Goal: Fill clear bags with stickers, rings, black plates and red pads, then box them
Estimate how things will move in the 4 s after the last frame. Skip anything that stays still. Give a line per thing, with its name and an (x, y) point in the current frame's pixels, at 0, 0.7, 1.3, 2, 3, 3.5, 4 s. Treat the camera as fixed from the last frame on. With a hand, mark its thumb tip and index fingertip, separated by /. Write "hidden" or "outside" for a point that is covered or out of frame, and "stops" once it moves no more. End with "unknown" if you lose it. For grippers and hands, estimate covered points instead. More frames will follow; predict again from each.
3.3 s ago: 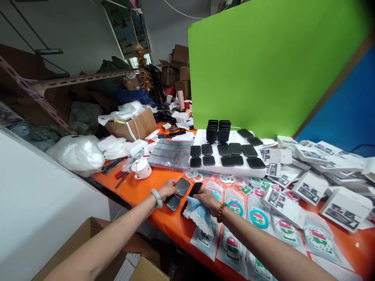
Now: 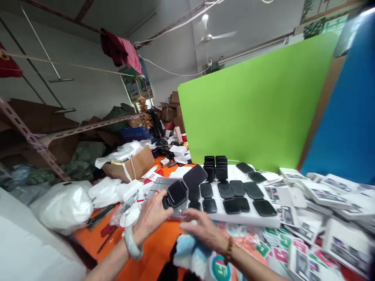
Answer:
blue and white cloth: (191, 252) hidden hidden hidden (287, 229) (251, 185) (272, 231)
black folding plate: (175, 196) outside outside outside outside outside outside
black folding plate: (193, 181) outside outside outside (263, 191) (241, 166) (241, 168)
right hand: (180, 226)/(178, 217) outside unknown

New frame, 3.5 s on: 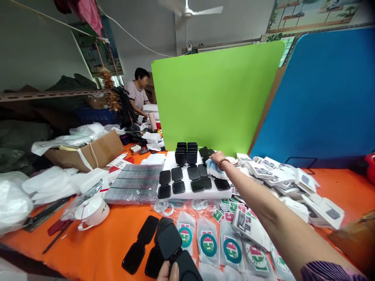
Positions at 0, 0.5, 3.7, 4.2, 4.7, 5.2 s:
blue and white cloth: (214, 169) (225, 202) hidden hidden outside outside
black folding plate: (186, 257) (197, 261) (172, 160) stops
right hand: (208, 155)/(210, 157) (212, 187)/(212, 190) unknown

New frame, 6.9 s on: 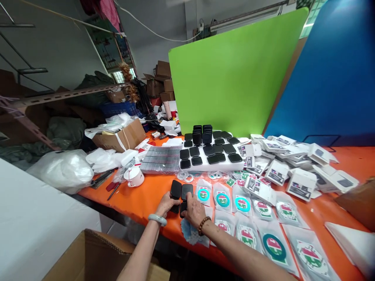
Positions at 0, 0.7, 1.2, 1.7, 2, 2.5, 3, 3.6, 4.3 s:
blue and white cloth: (192, 231) (191, 227) (189, 229) (237, 185) (260, 155) (261, 149) (259, 152) (271, 148) (286, 249)
black folding plate: (175, 197) (174, 196) (174, 199) (189, 172) (202, 150) (205, 146) (205, 147) (207, 144) (230, 145)
black folding plate: (186, 201) (186, 198) (182, 198) (222, 166) (241, 147) (241, 144) (239, 146) (242, 146) (242, 146)
left hand: (183, 201)/(178, 197) (179, 198)/(175, 196) (180, 200)/(175, 200) (192, 173)/(187, 176) (203, 152)/(198, 151) (205, 148)/(201, 148) (202, 151)/(199, 147) (201, 146)/(199, 142) (328, 240)/(302, 230)
right hand: (186, 212)/(187, 200) (187, 206)/(189, 195) (187, 204)/(185, 203) (229, 169)/(226, 171) (247, 145)/(246, 148) (244, 142)/(243, 144) (243, 143)/(244, 144) (262, 135)/(262, 137) (324, 239)/(303, 226)

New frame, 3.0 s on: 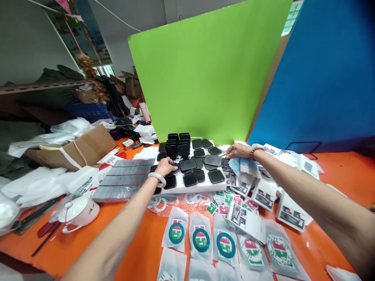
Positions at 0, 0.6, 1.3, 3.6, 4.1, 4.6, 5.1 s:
blue and white cloth: (243, 166) (256, 163) outside (324, 246) stops
left hand: (177, 168)/(173, 164) (174, 165)/(172, 159) outside outside unknown
right hand: (226, 158)/(227, 158) (246, 150)/(247, 152) outside outside outside unknown

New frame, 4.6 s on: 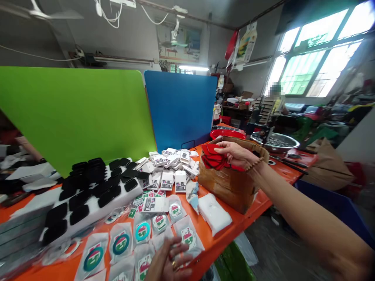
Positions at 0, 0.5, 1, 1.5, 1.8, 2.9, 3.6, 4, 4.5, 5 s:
white product box: (155, 205) (155, 205) (155, 209) (161, 195) (161, 184) stops
stack of red pads: (216, 156) (154, 276) outside outside outside outside outside outside outside outside
left hand: (167, 234)/(181, 240) (140, 249)/(159, 243) (118, 267)/(135, 257) (94, 268)/(117, 256) (94, 259)/(114, 254) outside/(157, 275) outside/(159, 278) outside outside outside
right hand: (212, 152)/(214, 148) (150, 264)/(151, 249) (147, 224)/(148, 210) (157, 201)/(149, 191) (158, 188)/(153, 181) (186, 234)/(191, 230) (179, 243)/(181, 241) (166, 251)/(168, 250) (167, 253)/(164, 254) outside

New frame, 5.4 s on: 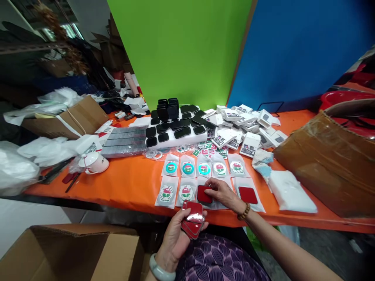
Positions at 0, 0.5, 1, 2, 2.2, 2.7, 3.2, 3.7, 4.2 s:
stack of red pads: (193, 219) (188, 219) (179, 226) (166, 233) (165, 233) (176, 215) (169, 212) (169, 210) (176, 199)
red square pad: (204, 194) (199, 194) (190, 195) (169, 197) stops
red square pad: hidden hidden (186, 195) (178, 199) (178, 199) (178, 199) hidden hidden hidden
red square pad: hidden hidden hidden hidden hidden hidden (174, 171) (171, 168) (168, 166)
left hand: (192, 208)/(195, 204) (192, 210)/(189, 203) (179, 211)/(182, 209) (163, 221)/(167, 214) (163, 222)/(165, 215) (179, 207)/(177, 201) (169, 203)/(170, 199) (168, 203)/(167, 197) (179, 190)/(176, 187)
right hand: (206, 190)/(207, 188) (204, 188)/(204, 189) (187, 191)/(190, 189) (167, 194)/(167, 192) (168, 191)/(166, 191) (178, 196)/(182, 200) (172, 164)/(172, 166) (168, 162)/(166, 163) (181, 189)/(184, 186)

